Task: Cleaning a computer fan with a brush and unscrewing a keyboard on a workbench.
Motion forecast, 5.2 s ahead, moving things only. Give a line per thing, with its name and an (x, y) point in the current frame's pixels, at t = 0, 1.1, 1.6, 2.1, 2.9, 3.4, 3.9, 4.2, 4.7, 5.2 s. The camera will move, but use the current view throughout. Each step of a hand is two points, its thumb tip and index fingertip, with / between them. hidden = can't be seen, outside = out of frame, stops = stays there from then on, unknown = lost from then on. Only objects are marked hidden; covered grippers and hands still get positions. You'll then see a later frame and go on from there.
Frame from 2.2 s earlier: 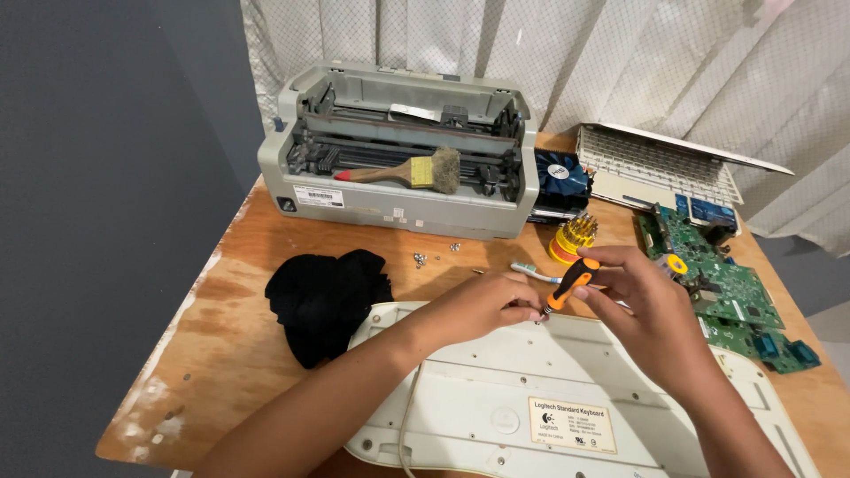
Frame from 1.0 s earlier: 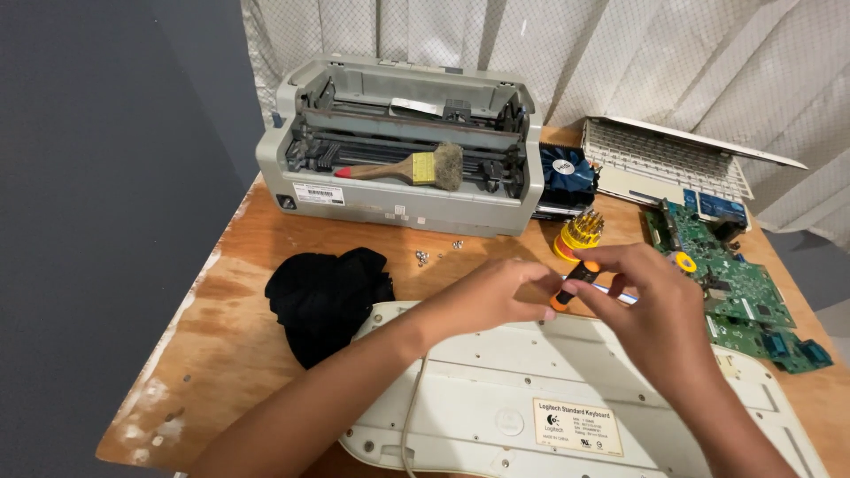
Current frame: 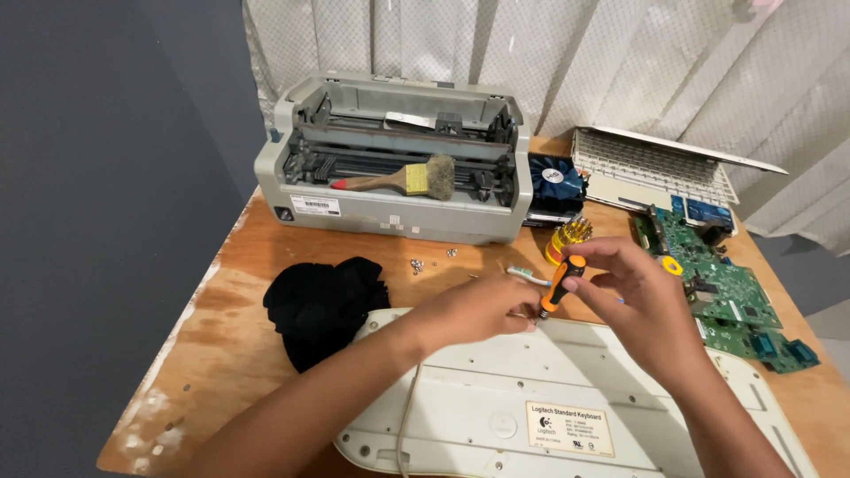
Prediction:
orange and black screwdriver: (560, 284) (782, 367) (700, 310) (697, 309) stops
left hand: (532, 326)/(531, 322) (507, 250)/(517, 258) (602, 448)/(628, 378) (601, 445)/(627, 379) (601, 445)/(628, 379) (643, 335)/(662, 294) (678, 320)/(681, 301) (674, 316)/(689, 299) (677, 328)/(688, 313) (682, 332)/(685, 321)
right hand: (569, 284)/(570, 255) (825, 375)/(831, 351) (716, 314)/(737, 289) (712, 313)/(734, 287) (708, 318)/(730, 291) (692, 307)/(730, 287) (689, 312)/(716, 276) (693, 307)/(721, 280) (700, 315)/(697, 283) (692, 309)/(709, 290)

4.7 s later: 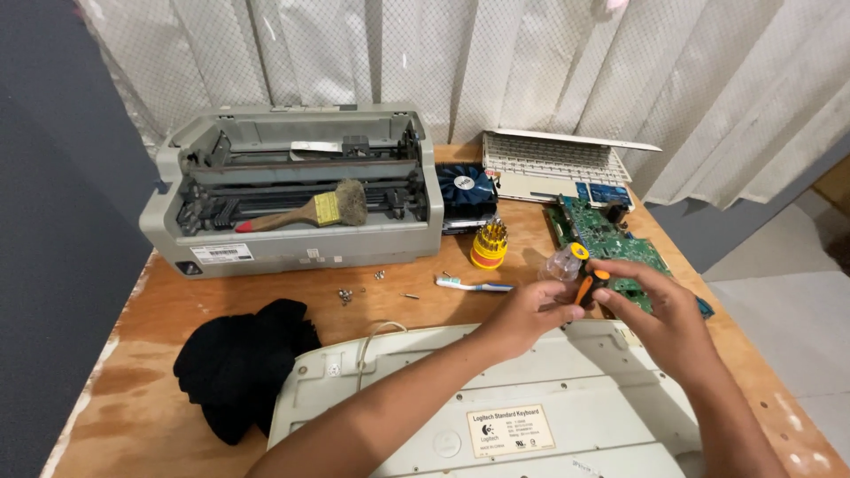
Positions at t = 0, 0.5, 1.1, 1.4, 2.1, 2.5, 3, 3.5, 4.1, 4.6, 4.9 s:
right hand: (597, 294)/(591, 265) (590, 290)/(601, 270) (594, 291)/(607, 266) (587, 286)/(600, 264) (585, 293)/(606, 270) (582, 295)/(588, 262) (593, 294)/(608, 267) (584, 295)/(608, 273) (603, 306)/(608, 273) (580, 290)/(613, 270) (592, 296)/(603, 267)

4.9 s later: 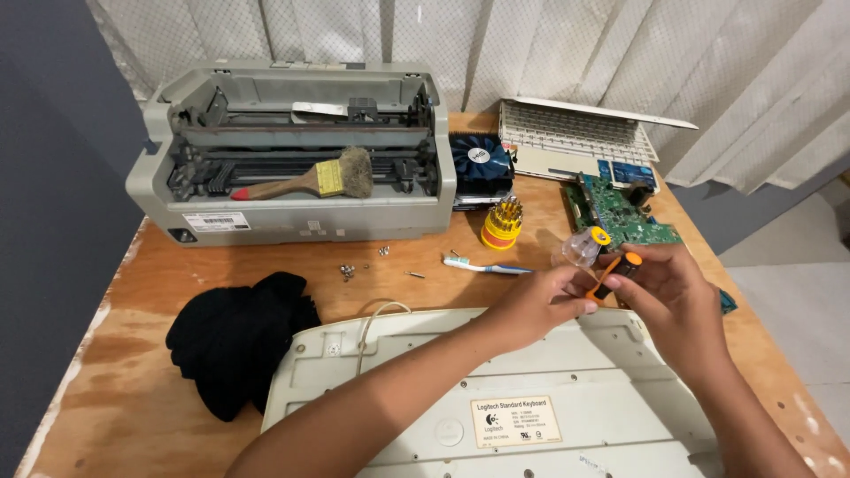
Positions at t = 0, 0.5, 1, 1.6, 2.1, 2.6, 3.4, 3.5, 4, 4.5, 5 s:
orange and black screwdriver: (611, 278) (611, 278) (618, 279) (614, 278) (614, 275) (611, 274) (613, 274) (611, 276) (630, 282) (659, 286) (663, 282)
left hand: (595, 305)/(601, 290) (595, 297)/(601, 295) (592, 297)/(607, 287) (592, 300)/(602, 288) (591, 295)/(608, 284) (591, 292)/(602, 290) (601, 303)/(599, 286) (600, 304)/(599, 286) (494, 311)/(491, 283) (366, 278)/(358, 288) (337, 315)/(322, 323)
right hand: (613, 286)/(628, 255) (614, 286)/(621, 252) (615, 282)/(641, 263) (629, 282)/(624, 250) (613, 278)/(628, 246) (625, 282)/(619, 248) (621, 285)/(615, 251) (622, 286)/(612, 253) (609, 311)/(644, 265) (632, 303)/(680, 280) (637, 291)/(627, 297)

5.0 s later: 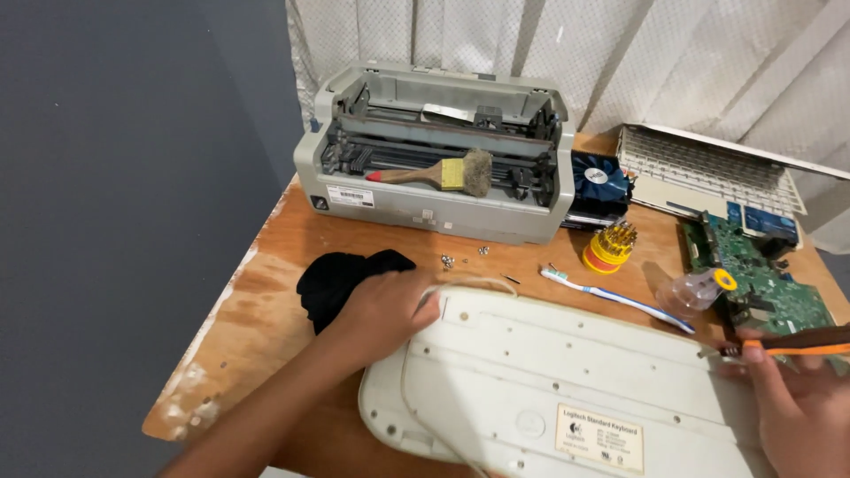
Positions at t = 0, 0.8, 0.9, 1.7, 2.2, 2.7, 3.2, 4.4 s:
orange and black screwdriver: (790, 345) (639, 327) (623, 329) (585, 325) (592, 318) (594, 322) (599, 323) (590, 320)
white Logitech keyboard: (584, 400) (593, 390) (591, 390) (590, 390) (589, 382) stops
left hand: (436, 298)/(419, 303) (456, 287)/(450, 271) (456, 287)/(449, 271) (455, 287)/(449, 271) (508, 310)/(518, 282) (576, 331)/(590, 334) (571, 336)/(595, 330) (541, 312)/(572, 288)
right hand: (755, 348)/(739, 352) (612, 359)/(672, 300) (596, 358)/(654, 301) (580, 350)/(594, 290) (587, 334)/(601, 283) (582, 327)/(604, 289) (601, 336)/(609, 289) (587, 335)/(587, 300)

